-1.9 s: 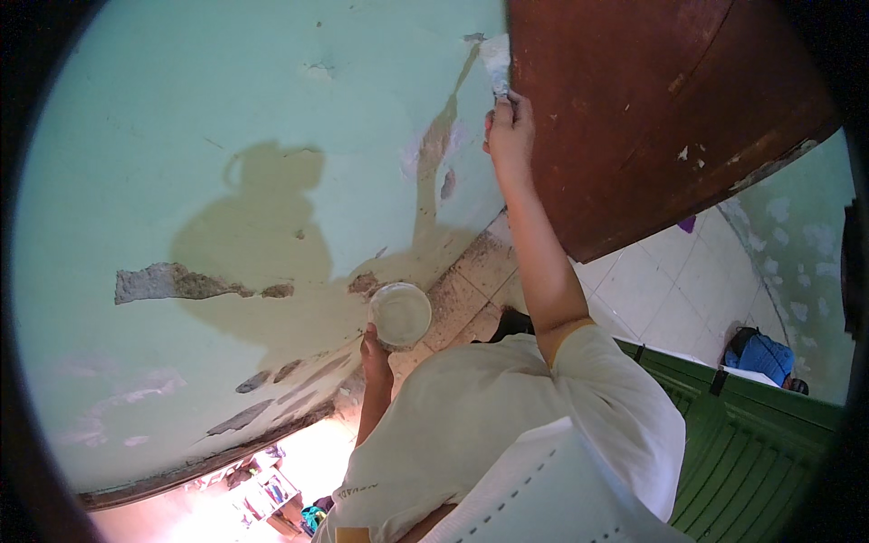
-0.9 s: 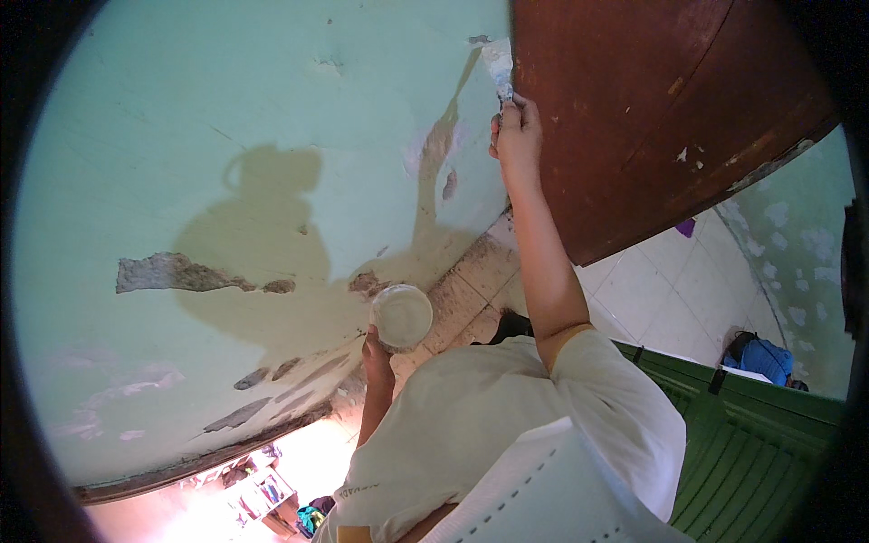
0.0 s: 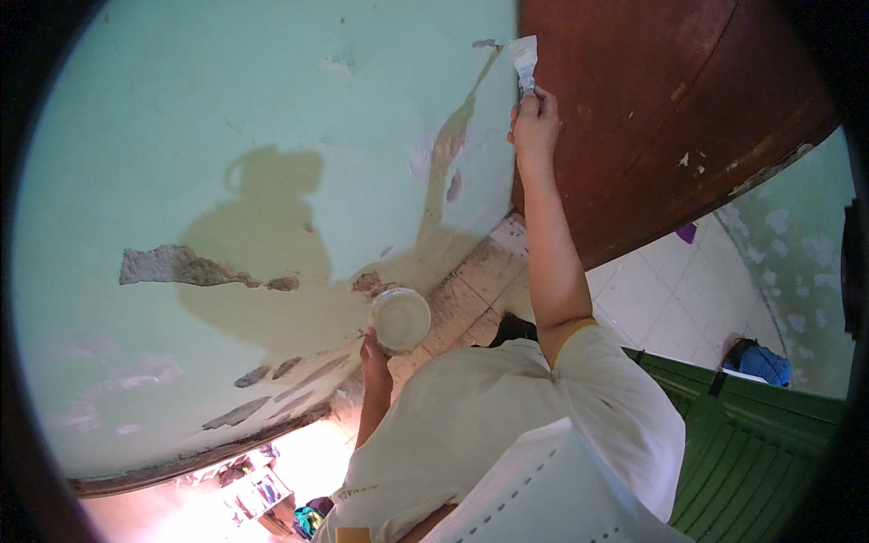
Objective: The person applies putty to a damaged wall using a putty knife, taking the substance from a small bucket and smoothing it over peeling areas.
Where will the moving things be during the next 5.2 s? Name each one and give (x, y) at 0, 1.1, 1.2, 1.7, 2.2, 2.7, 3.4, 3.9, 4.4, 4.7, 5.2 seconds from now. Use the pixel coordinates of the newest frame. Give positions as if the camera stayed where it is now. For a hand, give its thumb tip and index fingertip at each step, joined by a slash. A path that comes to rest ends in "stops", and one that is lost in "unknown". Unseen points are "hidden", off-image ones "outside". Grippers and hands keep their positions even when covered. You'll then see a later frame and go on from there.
putty knife with black handle: (525, 77) (519, 80) (520, 79) (509, 83) (505, 85) (505, 86) (494, 153) (420, 281) (426, 282) (417, 284) (430, 274)
small white putty bucket: (399, 319) (402, 317) (401, 317) (399, 315) (400, 316) (402, 315) (393, 284) (406, 279) (405, 288) (410, 287) (417, 279)
left hand: (366, 329)/(380, 324) (368, 325)/(382, 321) (368, 326)/(381, 322) (367, 326)/(380, 321) (368, 326)/(381, 321) (368, 327)/(381, 321) (356, 300)/(370, 294) (377, 287)/(371, 281) (377, 295)/(368, 281) (378, 293)/(371, 281) (382, 282)/(385, 278)
right hand: (526, 94)/(523, 89) (521, 96)/(516, 93) (523, 97)/(518, 94) (506, 102)/(506, 100) (507, 103)/(506, 98) (510, 106)/(507, 103) (528, 177)/(519, 171) (449, 285)/(449, 273) (447, 277)/(448, 272) (439, 280)/(437, 271) (456, 262)/(452, 261)

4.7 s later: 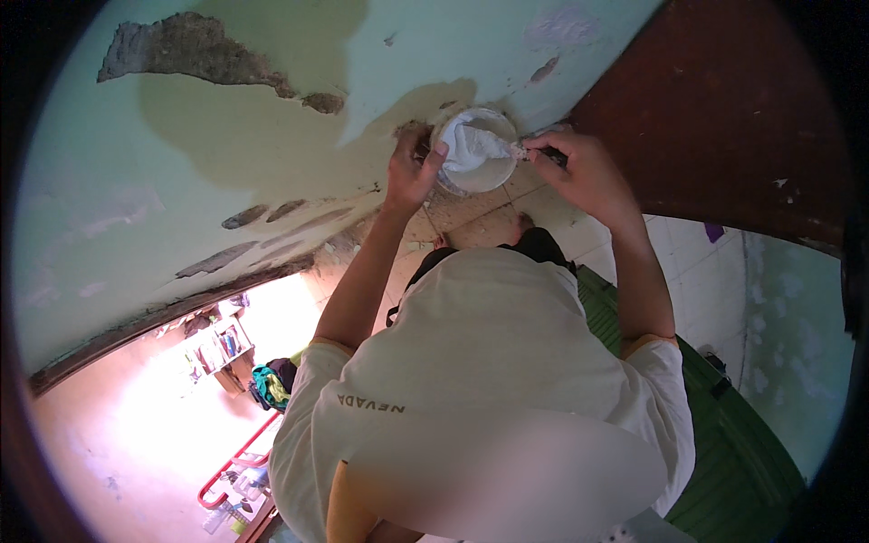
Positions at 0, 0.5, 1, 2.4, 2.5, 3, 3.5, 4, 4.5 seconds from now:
putty knife with black handle: (504, 148) (516, 144) (567, 123) outside outside outside outside (624, 3) outside
small white putty bucket: (477, 151) (489, 144) (504, 127) (440, 160) (441, 162) (451, 158) (451, 161) stops
left hand: (440, 144)/(430, 130) (450, 133)/(448, 131) (455, 120)/(464, 125) (403, 154)/(418, 157) (405, 155)/(419, 158) (412, 151)/(427, 154) (412, 155)/(426, 157) stops
right hand: (535, 153)/(530, 143) (553, 142)/(544, 140) (618, 135)/(607, 134) outside outside (618, 6)/(635, 3) (634, 14)/(648, 10) (599, 17)/(618, 17) outside/(630, 3)

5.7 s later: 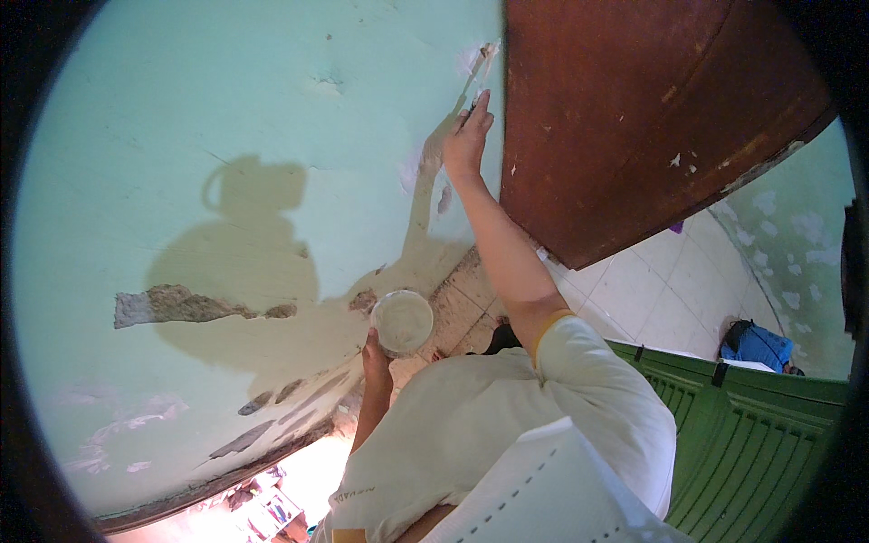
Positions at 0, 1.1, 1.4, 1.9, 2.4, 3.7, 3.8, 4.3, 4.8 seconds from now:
putty knife with black handle: (481, 84) (453, 86) (466, 107) (443, 107) (496, 88) (500, 84) (504, 84) (458, 77) (483, 79)
right hand: (462, 114)/(489, 94) (426, 123)/(456, 102) (449, 131)/(475, 112) (427, 143)/(453, 122) (493, 112)/(496, 95) (504, 105)/(500, 90) (506, 106)/(503, 89) (438, 103)/(465, 85) (465, 103)/(486, 88)

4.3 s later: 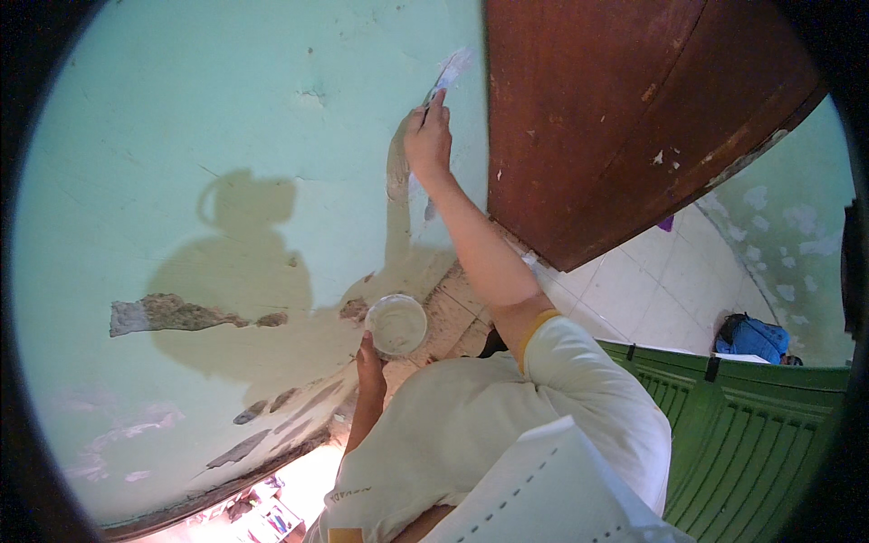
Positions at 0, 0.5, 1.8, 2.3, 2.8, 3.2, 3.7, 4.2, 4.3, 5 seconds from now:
putty knife with black handle: (439, 86) (463, 86) (458, 118) (442, 120) (435, 115) (522, 102) (482, 51) (462, 28) (461, 24) (495, 63)
small white putty bucket: (396, 324) (398, 320) (397, 322) (398, 329) (395, 328) (397, 325) (410, 317) (404, 316) (405, 316) (402, 304)
left hand: (363, 333)/(379, 328) (364, 327)/(384, 326) (365, 330)/(380, 326) (365, 336)/(379, 329) (364, 335)/(377, 329) (366, 335)/(379, 331) (379, 330)/(392, 325) (374, 331)/(388, 326) (374, 329)/(387, 323) (372, 318)/(385, 314)
right hand: (420, 111)/(447, 93) (446, 110)/(466, 95) (462, 136)/(447, 143) (450, 138)/(435, 147) (443, 141)/(427, 151) (537, 115)/(535, 111) (495, 31)/(507, 36) outside/(469, 9) outside/(474, 5) (506, 44)/(499, 39)

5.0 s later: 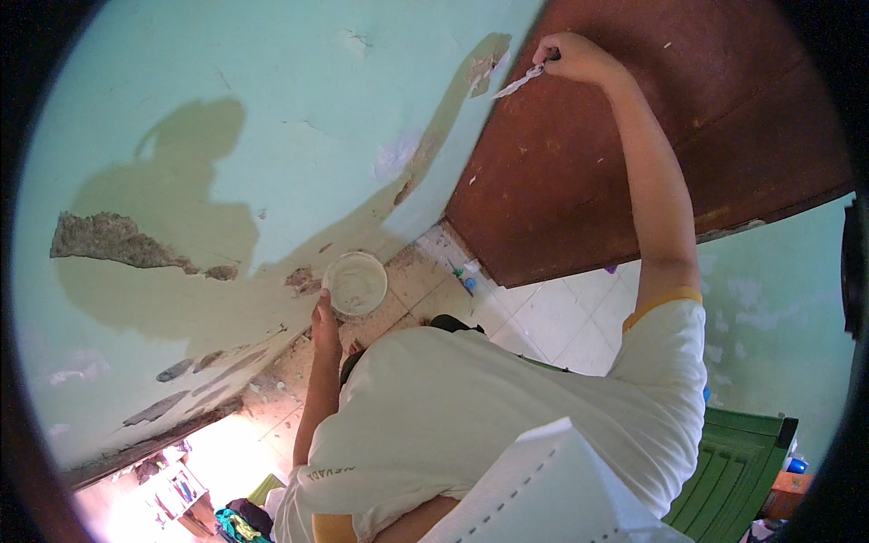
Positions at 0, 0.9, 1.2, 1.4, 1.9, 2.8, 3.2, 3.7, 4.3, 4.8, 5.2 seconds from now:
putty knife with black handle: (525, 79) (508, 55) (514, 63) (508, 53) (504, 57) (538, 55) (507, 49) (557, 84) (476, 222) (448, 209) (452, 202)
small white putty bucket: (354, 284) (369, 284) (364, 286) (364, 281) (355, 288) (373, 265) (372, 267) (374, 265) (370, 282) (351, 317) (352, 311)
left hand: (323, 291)/(333, 290) (337, 297)/(343, 294) (333, 296)/(339, 293) (331, 291)/(339, 288) (322, 296)/(336, 296) (340, 276)/(343, 275) (340, 279)/(344, 279) (342, 275)/(348, 274) (338, 284)/(344, 287) (319, 314)/(327, 315) (320, 309)/(334, 310)
right hand: (543, 66)/(538, 59) (530, 34)/(531, 28) (532, 47)/(533, 39) (535, 36)/(538, 29) (534, 44)/(536, 37) (553, 40)/(555, 33) (525, 26)/(527, 18) (588, 82)/(595, 81) (473, 234)/(469, 234) (437, 213)/(434, 213) (441, 203)/(440, 202)

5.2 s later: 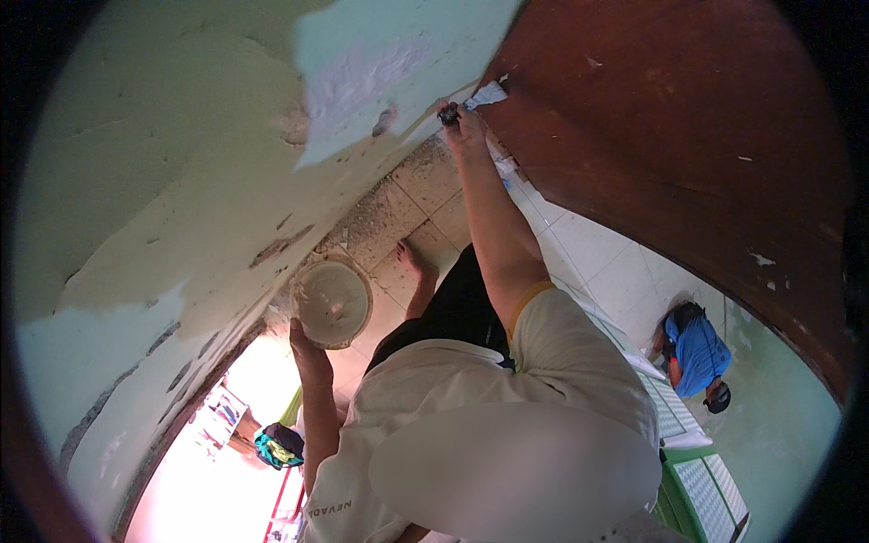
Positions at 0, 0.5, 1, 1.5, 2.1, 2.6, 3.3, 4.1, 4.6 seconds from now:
putty knife with black handle: (474, 102) (473, 98) (448, 146) (491, 221) (416, 285) (432, 268) (678, 74) outside hidden
small white putty bucket: (331, 303) (336, 297) (329, 293) (353, 248) (383, 240) (388, 233) (389, 220) (350, 253) (352, 254)
left hand: (288, 318)/(311, 299) (292, 312)/(315, 294) (287, 312)/(307, 288) (301, 275)/(319, 252) (339, 267)/(322, 223) (341, 260)/(335, 226) (323, 251)/(352, 222) (302, 291)/(316, 260) (301, 294)/(316, 260)
right hand: (458, 104)/(457, 102) (458, 101)/(464, 102) (443, 178)/(446, 172) (532, 270)/(523, 238) (465, 308)/(448, 276) (494, 284)/(475, 254) (710, 150)/(700, 106) unknown

